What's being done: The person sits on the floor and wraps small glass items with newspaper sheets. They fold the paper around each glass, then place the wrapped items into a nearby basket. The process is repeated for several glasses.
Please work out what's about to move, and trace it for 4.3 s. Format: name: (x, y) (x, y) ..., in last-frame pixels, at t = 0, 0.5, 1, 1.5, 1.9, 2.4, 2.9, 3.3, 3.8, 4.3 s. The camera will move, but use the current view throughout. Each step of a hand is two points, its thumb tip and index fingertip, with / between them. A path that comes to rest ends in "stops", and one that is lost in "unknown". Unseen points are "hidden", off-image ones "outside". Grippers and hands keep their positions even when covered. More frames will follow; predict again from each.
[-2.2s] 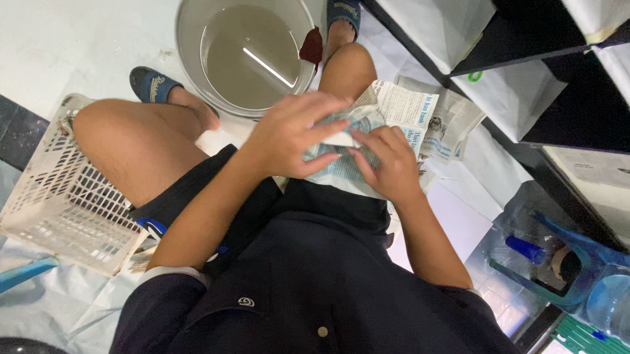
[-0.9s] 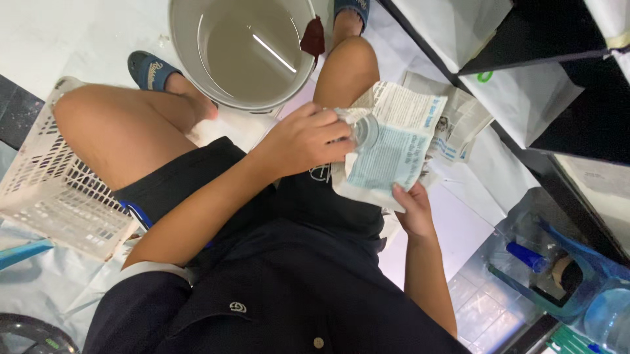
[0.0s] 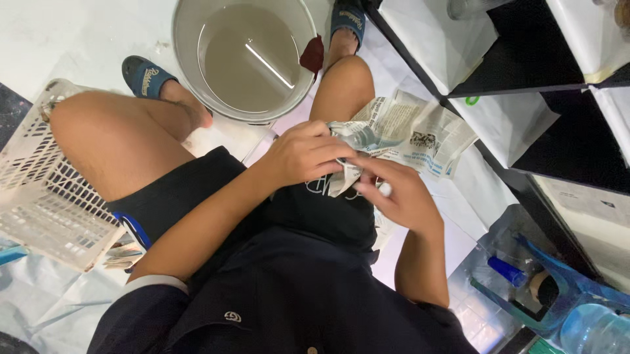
newspaper sheet with blue text panel: (372, 143) (362, 153) (352, 159) (199, 168) (39, 173) (153, 211) hidden hidden hidden hidden
left hand: (342, 168)/(350, 151) (338, 179)/(349, 166) (343, 177)/(348, 166) (233, 173)/(225, 165) (61, 189)/(43, 184) (148, 210)/(141, 218) (165, 203)/(162, 214) (88, 135)/(87, 146) outside (432, 248)/(459, 236)
right hand: (364, 187)/(359, 168) (406, 127)/(373, 119) (363, 142)/(376, 94) (224, 132)/(215, 96) (151, 289)/(136, 256) (150, 315)/(132, 308) (142, 292)/(125, 291) (199, 223)/(182, 228) (366, 229)/(365, 227) (366, 214)/(379, 214)

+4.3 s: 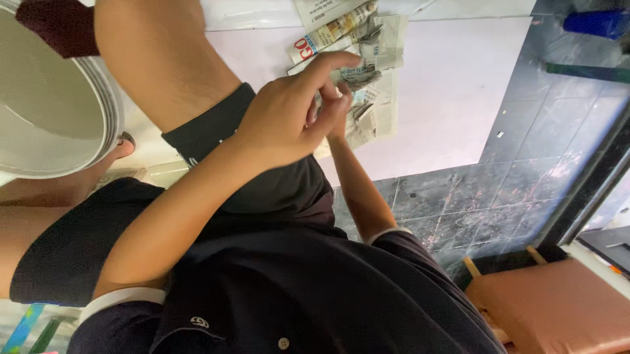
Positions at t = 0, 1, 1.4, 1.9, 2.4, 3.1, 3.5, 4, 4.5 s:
newspaper sheet with blue header: (364, 77) (351, 56) hidden outside outside outside outside outside hidden
left hand: (339, 105)/(355, 60) (325, 89)/(332, 53) (256, 119)/(248, 63) outside outside outside outside outside (42, 159)/(52, 147)
right hand: (319, 95)/(337, 82) (360, 91)/(357, 84) (343, 103)/(340, 112) outside outside outside outside outside/(17, 88) (179, 30)/(209, 43)

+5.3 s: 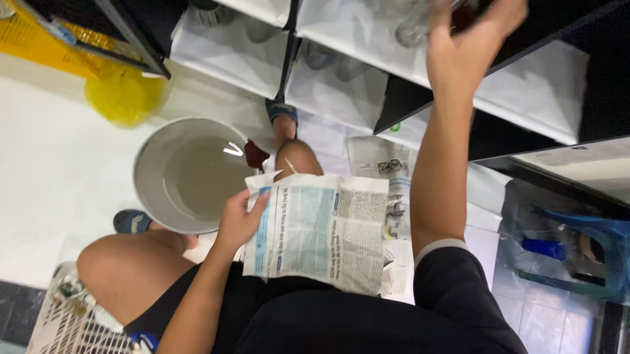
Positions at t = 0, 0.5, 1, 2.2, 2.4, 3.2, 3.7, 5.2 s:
newspaper sheet with blue header: (317, 231) (319, 227) (313, 229) (317, 227) (313, 222) (313, 209) (308, 208) (288, 216)
slim clear glass: (417, 28) (334, 118) (269, 188) (325, 176) (307, 173) (300, 171) (298, 165) (300, 180)
left hand: (268, 195)/(269, 193) (265, 194)/(268, 193) (252, 193)/(265, 183) (309, 200)/(310, 168) (288, 199)/(279, 168) (270, 178)/(271, 167) (274, 188)/(265, 173) (275, 195)/(268, 181)

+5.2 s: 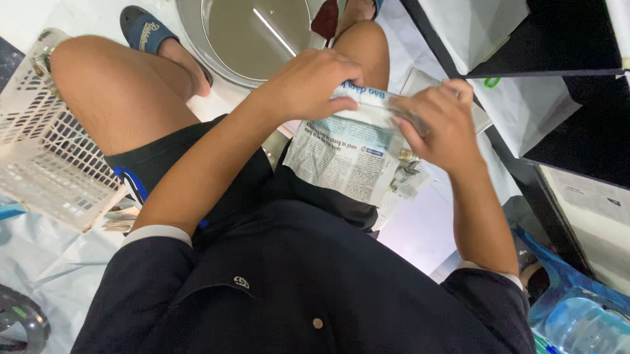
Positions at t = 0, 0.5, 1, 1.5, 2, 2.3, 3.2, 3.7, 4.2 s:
newspaper sheet with blue header: (349, 143) (348, 140) (355, 153) (363, 157) (344, 173) (342, 182) (17, 144) (88, 121) (70, 124)
left hand: (350, 111)/(353, 91) (346, 118)/(362, 93) (353, 138)/(359, 130) (350, 164)/(358, 151) (340, 205)/(354, 183) (332, 200)/(339, 160) (86, 133)/(58, 123) (121, 141)/(90, 132) (122, 138)/(90, 128)
right hand: (394, 125)/(392, 104) (380, 134)/(386, 95) (383, 156)/(382, 119) (373, 173)/(372, 135) (368, 185)/(365, 182) (364, 195)/(362, 199) (125, 225)/(100, 211) (142, 223)/(120, 224) (136, 229)/(112, 231)

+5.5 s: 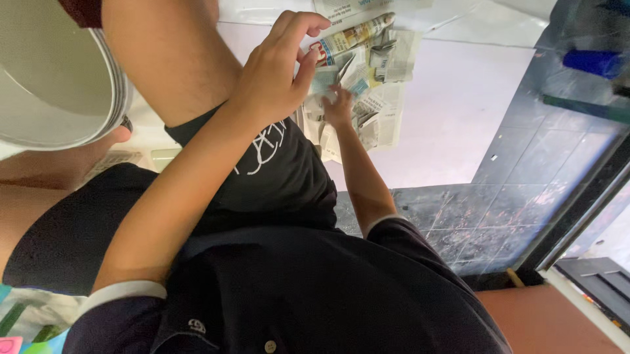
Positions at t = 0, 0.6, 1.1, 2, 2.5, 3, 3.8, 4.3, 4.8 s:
newspaper sheet with colour photo and blue box: (340, 79) (346, 55) (268, 169) outside outside outside outside (6, 327) (41, 299)
left hand: (314, 56)/(324, 27) (334, 84)/(345, 55) (259, 242)/(244, 196) outside outside outside outside outside outside
right hand: (321, 92)/(326, 81) (349, 73)/(349, 65) (270, 157)/(279, 147) outside (7, 147)/outside outside outside unknown

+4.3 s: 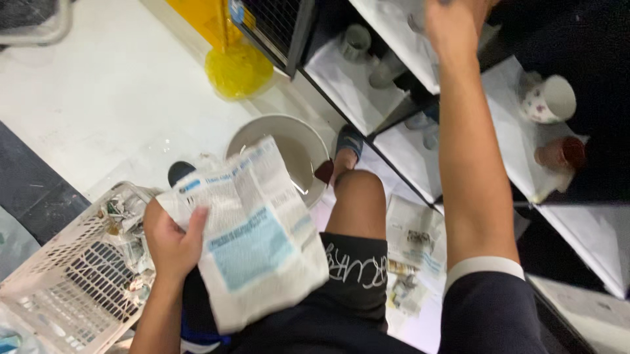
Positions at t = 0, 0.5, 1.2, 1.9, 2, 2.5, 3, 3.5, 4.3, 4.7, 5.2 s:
newspaper sheet with colour photo and blue box: (251, 234) (223, 242) (212, 258) (206, 239) (206, 245) (200, 257) (196, 258) (192, 266) (203, 268) (212, 272) (200, 267)
clear glass tumbler: hidden (447, 36) (198, 224) (193, 213) (200, 224) (205, 233) (195, 221) hidden hidden hidden hidden
left hand: (203, 208)/(194, 200) (172, 216)/(168, 207) (180, 254)/(180, 243) (186, 232)/(175, 210) (188, 236)/(174, 213) (191, 250)/(182, 224) (186, 235)/(172, 215) (190, 246)/(186, 238) (193, 253)/(179, 221) (203, 269)/(194, 243) (194, 261)/(175, 235)

